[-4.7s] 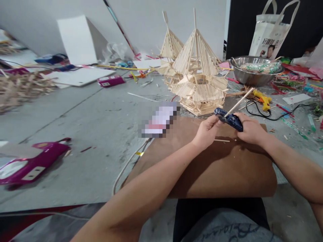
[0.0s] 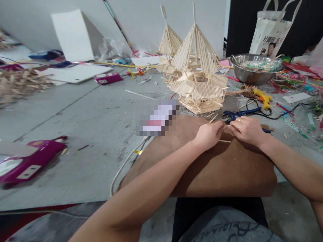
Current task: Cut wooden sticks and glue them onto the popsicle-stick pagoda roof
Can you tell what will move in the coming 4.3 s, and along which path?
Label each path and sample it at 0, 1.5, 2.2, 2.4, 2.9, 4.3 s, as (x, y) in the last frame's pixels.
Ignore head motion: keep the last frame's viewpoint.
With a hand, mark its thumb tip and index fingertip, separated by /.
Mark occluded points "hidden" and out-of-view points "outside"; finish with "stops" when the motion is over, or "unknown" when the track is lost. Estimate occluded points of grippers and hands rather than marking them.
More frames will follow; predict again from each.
blue-handled cutters: (239, 116) (239, 116) (239, 116) (239, 116) (239, 116) (245, 102)
long thin wooden stick: (226, 125) (227, 125) (232, 124) (229, 113) (205, 55) (208, 75)
left hand: (167, 130)/(164, 134) (168, 130)/(166, 129) (168, 134)/(165, 139) (164, 129)/(166, 133) (142, 76)/(143, 84) (140, 99)/(140, 103)
right hand: (171, 129)/(176, 131) (170, 130)/(167, 121) (171, 129)/(174, 131) (173, 131)/(173, 120) (173, 130)/(171, 127) (181, 113)/(176, 112)

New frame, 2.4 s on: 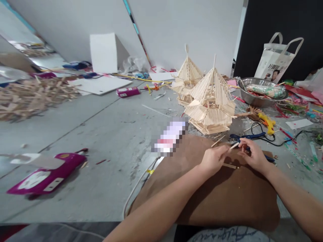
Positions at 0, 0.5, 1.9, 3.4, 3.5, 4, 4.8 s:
long thin wooden stick: (233, 147) (212, 98) (215, 112) (216, 96) (216, 94) stops
yellow hot glue gun: (267, 122) (267, 122) (267, 122) (290, 109) (291, 105) (291, 103) (284, 104)
left hand: (171, 153)/(172, 156) (157, 108)/(157, 113) (153, 127)/(152, 129) (158, 109)/(158, 119) (158, 107)/(158, 117) (158, 104)/(159, 114) (159, 104)/(159, 113)
right hand: (179, 155)/(179, 144) (180, 154)/(177, 149) (187, 136)/(182, 133) (215, 122)/(217, 122) (218, 117)/(217, 117) (215, 116)/(211, 117) (208, 118)/(204, 113)

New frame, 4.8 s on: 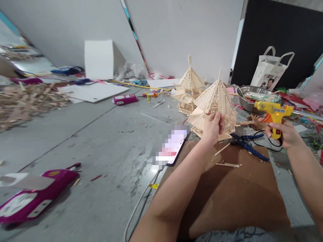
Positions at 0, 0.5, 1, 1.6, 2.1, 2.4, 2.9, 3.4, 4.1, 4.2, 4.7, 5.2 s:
yellow hot glue gun: (275, 112) (274, 110) (260, 109) (241, 108) (238, 108) (238, 107) (240, 106) (244, 100) (242, 96) (242, 96) (241, 95) (242, 91)
left hand: (163, 114)/(164, 122) (163, 112)/(163, 122) (163, 119)/(166, 128) (160, 119)/(165, 127) stops

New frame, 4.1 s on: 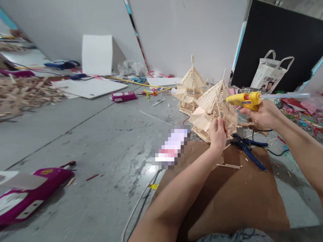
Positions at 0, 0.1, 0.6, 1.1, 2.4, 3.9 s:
yellow hot glue gun: (246, 99) (246, 100) (245, 99) (246, 94) (244, 91) (258, 109)
right hand: (182, 113)/(181, 109) (182, 113)/(182, 110) (181, 112)/(182, 110) (181, 108)/(184, 107) (180, 106)/(184, 107) (194, 121)/(199, 126)

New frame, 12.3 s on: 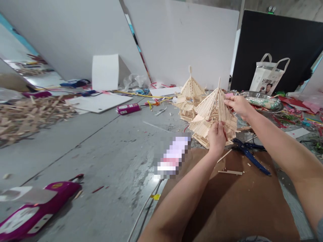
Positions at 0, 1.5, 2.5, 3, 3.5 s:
short thin wooden stick: (230, 172) (230, 172) (230, 172) (230, 172) (238, 173)
right hand: (166, 105)/(165, 108) (166, 105)/(164, 109) (166, 107)/(164, 108) (183, 142)/(182, 144) (180, 174)/(179, 173)

